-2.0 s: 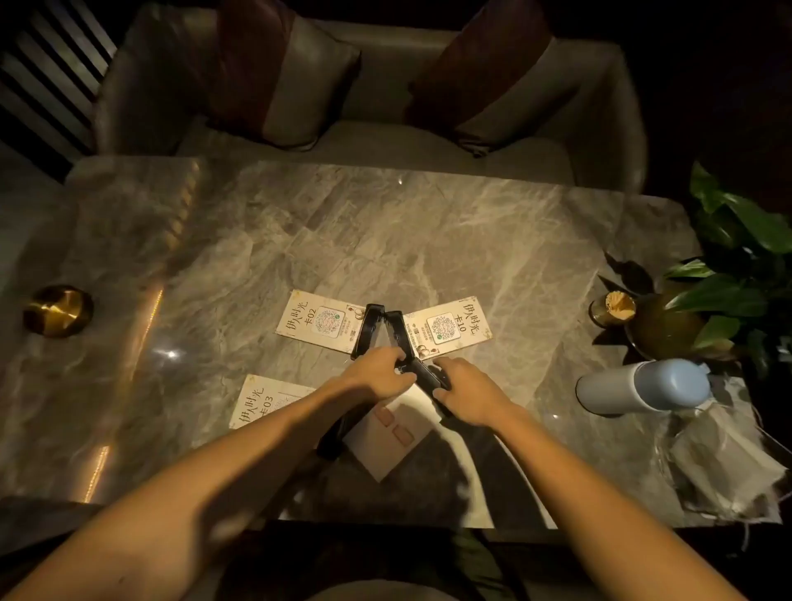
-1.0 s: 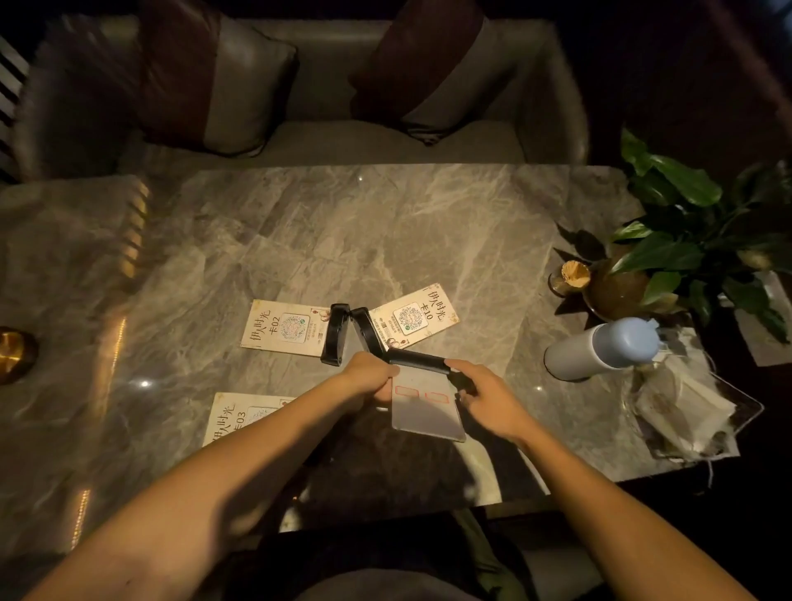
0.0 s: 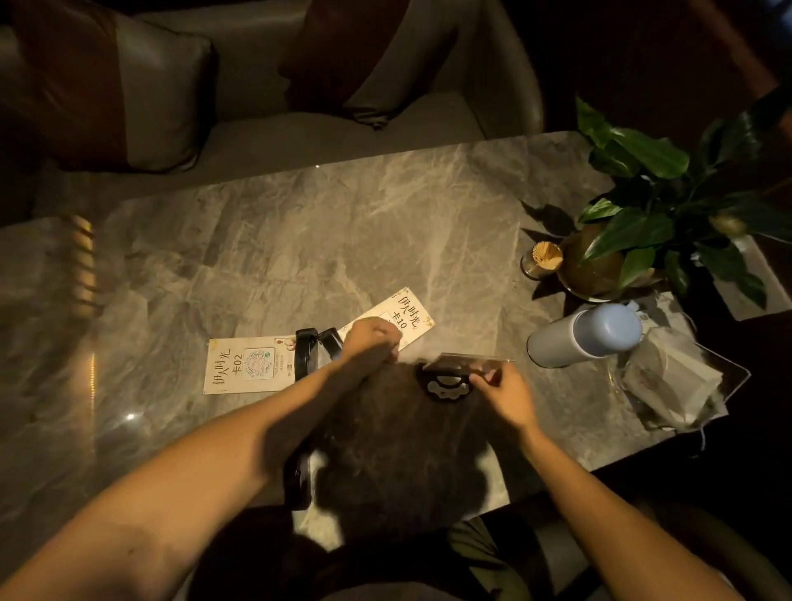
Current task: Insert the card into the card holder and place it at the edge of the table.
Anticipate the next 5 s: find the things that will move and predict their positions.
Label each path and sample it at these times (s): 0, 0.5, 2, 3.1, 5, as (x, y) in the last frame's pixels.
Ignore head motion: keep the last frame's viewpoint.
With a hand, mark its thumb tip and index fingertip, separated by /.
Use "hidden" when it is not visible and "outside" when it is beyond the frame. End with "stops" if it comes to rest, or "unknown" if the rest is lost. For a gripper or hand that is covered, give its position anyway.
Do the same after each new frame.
card holder with card 10: (390, 322) (387, 335) (360, 335) (351, 339) (351, 339)
card holder with card 02: (260, 363) (260, 363) (260, 363) (260, 363) (239, 381)
card holder with card 03: (272, 481) (272, 481) (272, 481) (218, 506) (158, 479)
left hand: (394, 338)/(397, 341) (357, 333)/(356, 322) (287, 343)/(291, 343) (216, 499)/(223, 505) unknown
right hand: (475, 378)/(477, 379) (367, 376)/(365, 381) (344, 378)/(348, 384) (230, 518)/(223, 475) (236, 389)/(219, 357)

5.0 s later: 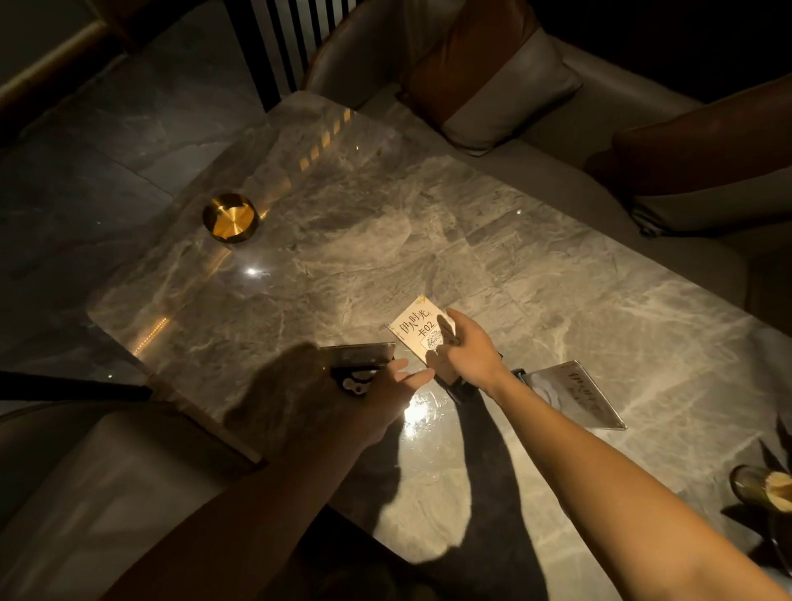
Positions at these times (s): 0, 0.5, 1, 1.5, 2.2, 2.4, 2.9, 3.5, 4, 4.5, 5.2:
card holder with card 09: (637, 516) (637, 516) (637, 516) (637, 516) (637, 516) (637, 516) (637, 516) (638, 523) (634, 516) (670, 508) outside
card holder with card 02: (433, 343) (439, 347) (451, 362) (455, 397) (473, 415) (472, 418) (477, 424) stops
right hand: (442, 351)/(443, 316) (457, 362)/(456, 333) (467, 394)/(468, 352) (481, 397)/(478, 382) (500, 424)/(496, 402) (500, 431)/(495, 414) (522, 459)/(519, 439) (634, 561)/(641, 552) (640, 552)/(658, 523) (701, 529)/(692, 518) outside

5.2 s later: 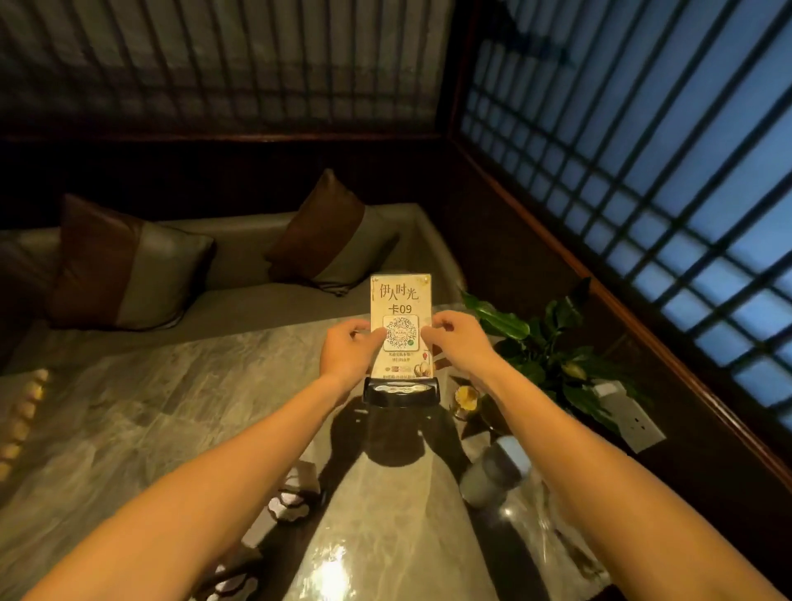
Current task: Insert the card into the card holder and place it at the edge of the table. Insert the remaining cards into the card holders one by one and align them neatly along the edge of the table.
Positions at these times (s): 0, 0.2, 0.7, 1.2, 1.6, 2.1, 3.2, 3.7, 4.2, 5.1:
card holder with card 09: (401, 337) (427, 280) (473, 257) (478, 281) stops
card holder with card 10: (292, 496) (292, 496) (292, 496) (292, 496) (292, 496) (292, 496) (292, 496) (292, 496) (292, 496) (326, 404)
left hand: (383, 327)/(376, 328) (409, 272)/(406, 273) (458, 256)/(455, 256) (465, 282)/(462, 279) (462, 287)/(462, 282) (462, 287)/(461, 284) (436, 257)/(421, 260) (316, 321)/(294, 304) (267, 469)/(273, 431) (311, 383)/(310, 382)
right hand: (425, 330)/(423, 331) (450, 269)/(448, 270) (490, 252)/(489, 253) (494, 278)/(490, 278) (492, 281)/(488, 283) (493, 282)/(489, 282) (463, 267)/(459, 254) (338, 326)/(344, 279) (317, 476)/(312, 416) (349, 382)/(345, 387)

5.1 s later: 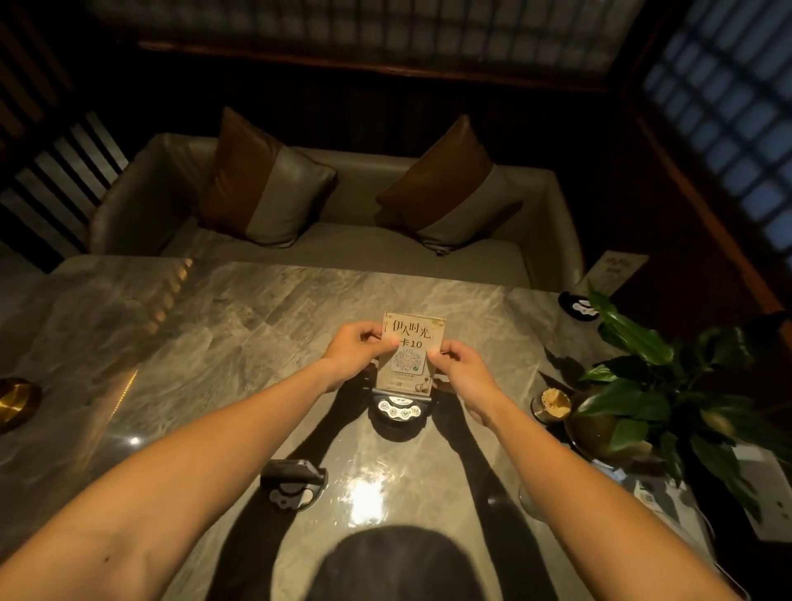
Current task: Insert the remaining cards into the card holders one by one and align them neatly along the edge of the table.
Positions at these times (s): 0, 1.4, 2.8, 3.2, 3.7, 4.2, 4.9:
card holder with card 10: (406, 366) (547, 268) (556, 272) stops
left hand: (398, 341)/(397, 340) (542, 254)/(537, 253) (543, 266)/(539, 262) (527, 246)/(513, 242) (421, 256)/(401, 243) (301, 379)/(293, 356) (281, 465)/(279, 443)
right hand: (435, 351)/(430, 356) (580, 248)/(579, 245) (588, 257)/(583, 254) (572, 229)/(576, 202) (441, 245)/(459, 203) (303, 398)/(329, 339) (307, 458)/(302, 456)

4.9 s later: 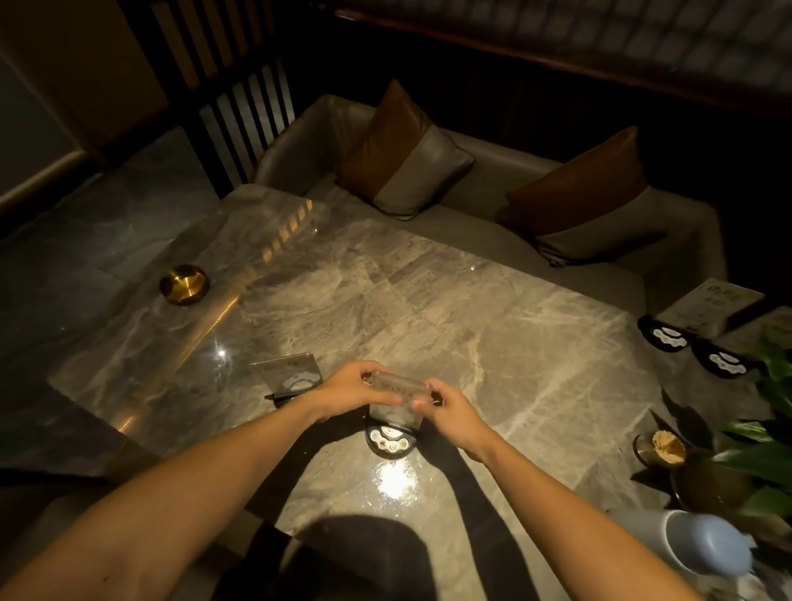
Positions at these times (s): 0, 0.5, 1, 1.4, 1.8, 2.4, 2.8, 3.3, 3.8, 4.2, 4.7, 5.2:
card holder with card 02: (397, 411) (458, 380) (580, 305) (625, 282) (626, 290) stops
card holder with card 03: (290, 378) (290, 378) (290, 378) (290, 378) (290, 378) (290, 378) (290, 378) (290, 378) (290, 378) (290, 378) (294, 386) (329, 375)
left hand: (399, 401)/(397, 383) (455, 345)/(459, 338) (582, 272)/(583, 265) (627, 259)/(628, 255) (625, 273)/(629, 265) (629, 274)/(631, 268) (628, 276)/(628, 271) (610, 256)/(595, 247) (468, 224)/(450, 224) (314, 268)/(307, 266) (271, 381)/(271, 364) (303, 349)/(308, 338)
right hand: (417, 405)/(413, 401) (492, 355)/(487, 345) (622, 281)/(619, 274) (668, 272)/(676, 265) (671, 273)/(666, 276) (675, 272)/(667, 278) (670, 279)/(665, 280) (638, 260)/(646, 227) (477, 275)/(492, 220) (354, 330)/(373, 262) (305, 379)/(300, 357) (341, 345)/(332, 337)

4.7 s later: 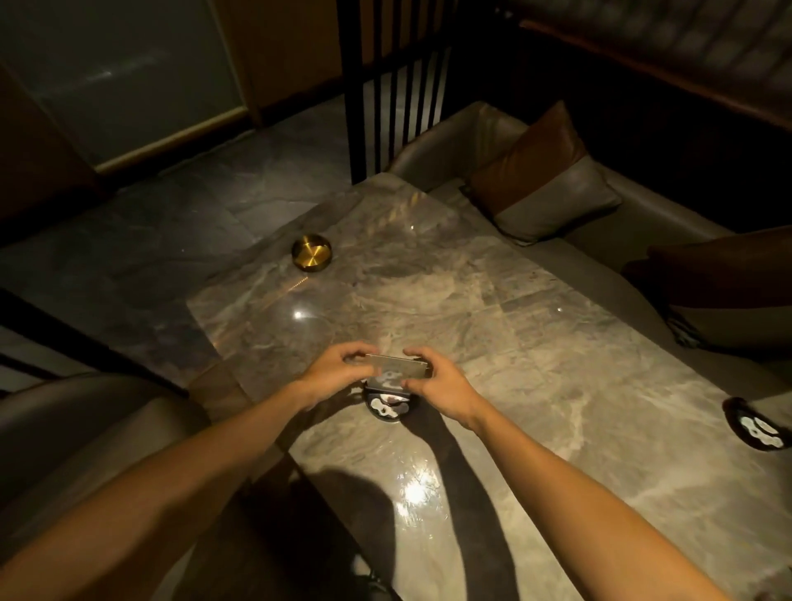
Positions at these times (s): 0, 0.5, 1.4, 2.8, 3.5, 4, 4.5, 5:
card holder with card 03: (389, 384) (425, 387) (658, 373) (722, 366) (728, 363) stops
left hand: (378, 376)/(380, 358) (416, 355)/(422, 345) (685, 338)/(695, 335) (728, 344)/(727, 343) (732, 341)/(732, 337) outside outside outside
right hand: (407, 384)/(406, 361) (452, 363)/(444, 352) (737, 372)/(751, 367) outside/(783, 360) outside outside outside outside

